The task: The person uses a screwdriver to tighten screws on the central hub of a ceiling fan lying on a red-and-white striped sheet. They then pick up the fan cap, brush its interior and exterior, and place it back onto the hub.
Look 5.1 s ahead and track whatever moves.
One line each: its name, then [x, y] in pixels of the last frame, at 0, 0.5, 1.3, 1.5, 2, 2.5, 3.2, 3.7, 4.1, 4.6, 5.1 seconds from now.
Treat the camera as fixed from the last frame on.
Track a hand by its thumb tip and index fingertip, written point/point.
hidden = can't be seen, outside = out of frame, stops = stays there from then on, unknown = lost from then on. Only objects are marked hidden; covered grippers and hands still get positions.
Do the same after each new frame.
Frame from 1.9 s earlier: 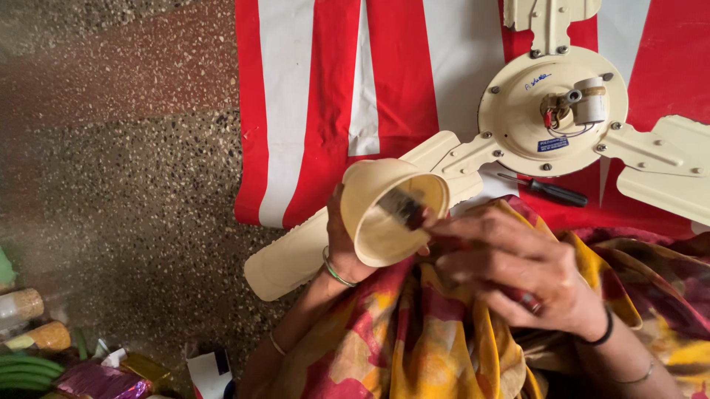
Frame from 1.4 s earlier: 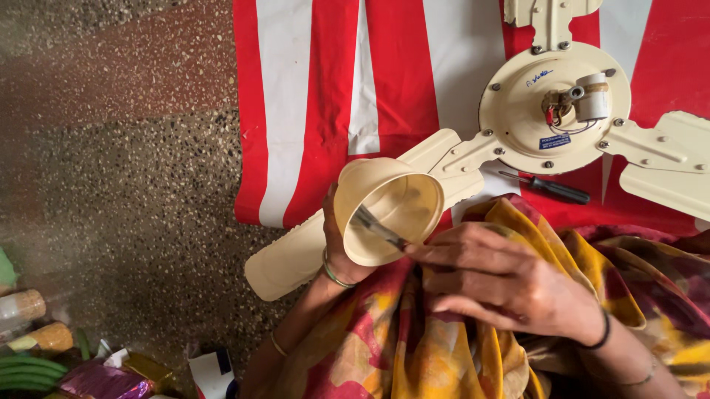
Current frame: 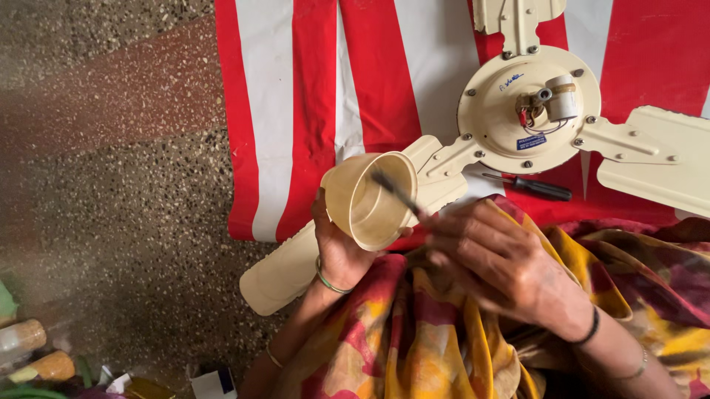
red-handled paintbrush: [428, 221] [430, 214] [426, 242] [404, 258] [401, 244] [408, 235] [398, 245] [441, 219] [420, 244] [434, 203] [413, 233]
right hand: [432, 266]/[426, 244] [442, 259]/[439, 241] [445, 273]/[440, 266] [430, 293]/[426, 281] [422, 264]/[409, 258] [436, 246]/[414, 244] [417, 279]/[410, 258] [444, 258]/[437, 236] [444, 271]/[434, 254] [452, 246]/[443, 235] [435, 248]/[429, 242]

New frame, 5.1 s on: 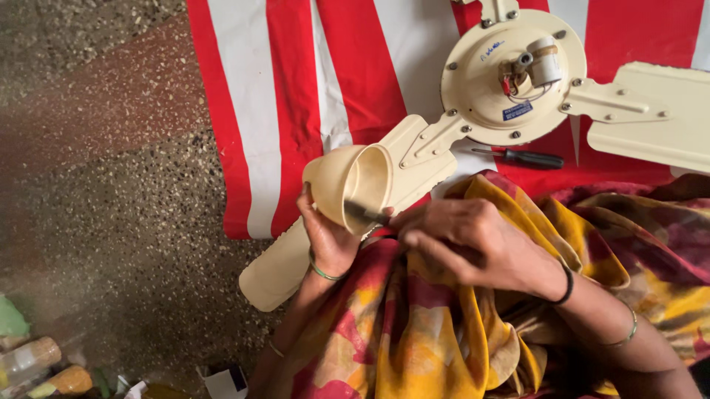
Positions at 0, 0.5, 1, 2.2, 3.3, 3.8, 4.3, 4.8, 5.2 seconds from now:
cream plastic fan cap: [349, 186] [359, 175] [370, 173] [366, 180] [365, 172] [395, 170] [391, 181] [368, 153] [365, 149]
red-handled paintbrush: [395, 223] [502, 174] [473, 205] [500, 167] [530, 199] [444, 191] [437, 197] [499, 159] [497, 173]
left hand: [302, 185]/[346, 161] [337, 194]/[323, 164] [365, 208]/[329, 165] [393, 199]/[361, 161] [392, 196]/[367, 158] [377, 197]/[340, 151] [365, 186]/[369, 165] [379, 189]/[378, 176] [373, 188]/[371, 181]
right hand: [418, 235]/[411, 230] [544, 186]/[528, 179] [487, 222]/[486, 210] [514, 185]/[517, 172] [493, 182]/[510, 179] [444, 150]/[424, 161] [440, 152]/[438, 176] [526, 155]/[505, 149] [507, 181]/[497, 180]

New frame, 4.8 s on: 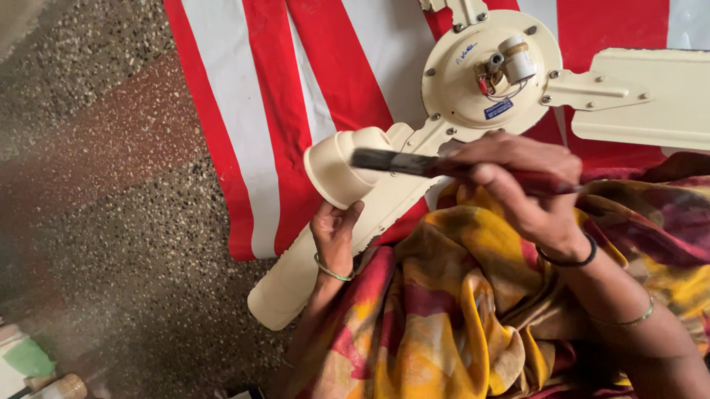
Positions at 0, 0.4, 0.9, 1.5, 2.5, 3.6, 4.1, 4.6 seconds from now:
cream plastic fan cap: [345, 168] [342, 165] [358, 161] [354, 162] [351, 173] [352, 175] [377, 177] [380, 175]
red-handled paintbrush: [455, 168] [450, 185] [420, 197] [417, 206] [457, 220] [433, 227] [448, 197] [457, 183]
left hand: [360, 203]/[357, 190] [355, 201]/[353, 195] [363, 205]/[362, 198] [360, 201]/[354, 208] [337, 196]/[336, 176] [338, 198]/[344, 187] [371, 221]/[372, 207] [373, 214]/[373, 196]
right hand: [478, 163]/[460, 158] [460, 192]/[452, 191] [432, 220]/[430, 208] [430, 234]/[424, 222] [427, 224]/[433, 216] [417, 232]/[437, 233] [423, 168]/[427, 156] [439, 182]/[430, 170]

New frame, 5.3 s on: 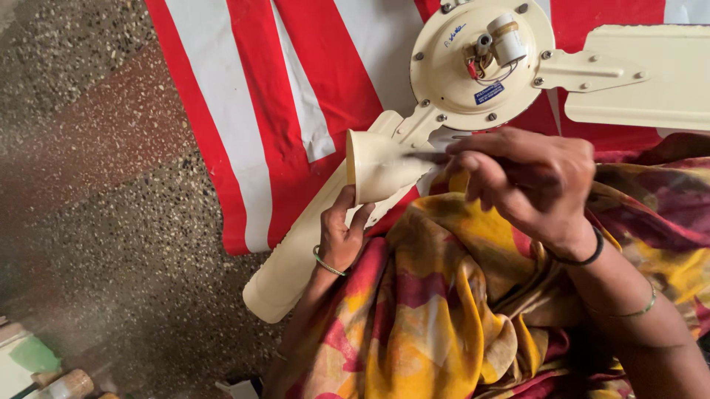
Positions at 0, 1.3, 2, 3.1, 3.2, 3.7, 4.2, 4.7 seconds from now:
cream plastic fan cap: [383, 166] [383, 167] [379, 175] [340, 188] [336, 186] [329, 178] [335, 173] [338, 176]
red-handled paintbrush: [472, 163] [460, 135] [418, 192] [426, 173] [443, 169] [431, 176] [430, 210] [441, 227]
left hand: [370, 204]/[367, 194] [368, 207]/[370, 195] [355, 214]/[361, 183] [328, 211]/[327, 185] [315, 204]/[325, 184] [308, 193]/[325, 177] [312, 195]/[320, 178] [321, 207]/[320, 190]
right hand: [468, 145]/[455, 138] [466, 132]/[453, 129] [428, 178]/[419, 189] [454, 158]/[437, 166] [454, 151]/[439, 165] [454, 169]/[438, 176] [465, 214]/[454, 224] [400, 234]/[391, 205]

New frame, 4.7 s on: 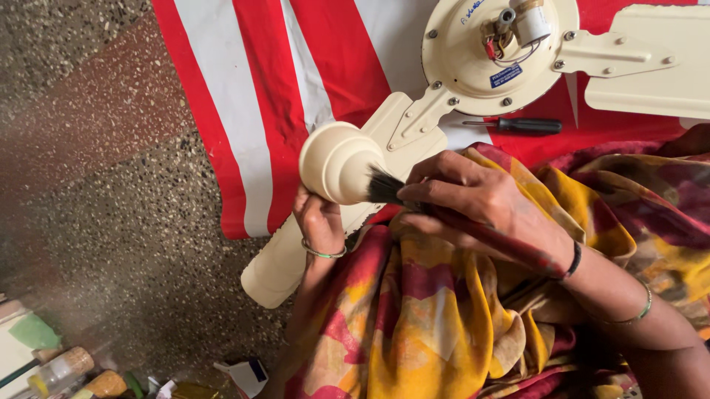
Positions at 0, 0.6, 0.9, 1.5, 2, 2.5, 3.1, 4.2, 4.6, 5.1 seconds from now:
cream plastic fan cap: [341, 164] [337, 167] [335, 166] [347, 172] [352, 170] [358, 159] [386, 188] [386, 198] [387, 198] [363, 185]
red-handled paintbrush: [455, 218] [507, 183] [473, 192] [518, 163] [509, 173] [513, 166] [489, 170] [430, 221] [446, 187] [438, 183]
left hand: [322, 196]/[322, 179] [312, 187]/[315, 167] [314, 195]/[315, 171] [319, 181]/[329, 168] [322, 182]/[331, 171] [327, 188]/[337, 185] [340, 192]/[351, 199] [342, 190]/[357, 201] [337, 186]/[354, 198] [309, 177]/[343, 165]
right hand: [411, 225]/[402, 195] [446, 196]/[453, 163] [424, 204]/[426, 177] [458, 168]/[464, 145] [449, 176]/[454, 152] [456, 169]/[463, 144] [440, 186]/[440, 159] [399, 221]/[391, 202] [411, 196]/[401, 176] [399, 195]/[396, 173]

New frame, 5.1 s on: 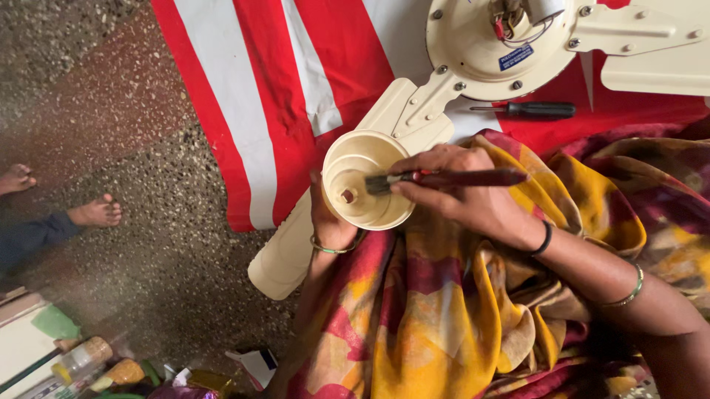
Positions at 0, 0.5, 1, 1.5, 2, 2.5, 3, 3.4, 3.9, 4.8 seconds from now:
cream plastic fan cap: [366, 181] [376, 212] [379, 211] [381, 222] [360, 205] [340, 194] [365, 200] [370, 201] [376, 204] [357, 175]
red-handled paintbrush: [442, 178] [425, 232] [425, 256] [426, 263] [469, 188] [461, 204] [422, 234] [410, 245] [430, 241] [635, 67]
left hand: [311, 174]/[345, 160] [368, 185]/[362, 180] [347, 169]/[368, 182] [356, 172]/[376, 190] [317, 180]/[339, 191] [289, 170]/[317, 169] [315, 165]/[339, 163] [322, 156]/[350, 159] [327, 157]/[357, 161] [331, 162]/[353, 159]
right hand: [401, 191]/[397, 169] [398, 214]/[375, 197] [403, 224]/[370, 207] [405, 235]/[367, 218] [417, 195]/[409, 170] [438, 207]/[412, 188] [402, 227]/[381, 200] [391, 246]/[365, 227] [408, 252]/[382, 233] [655, 32]/[621, 68]

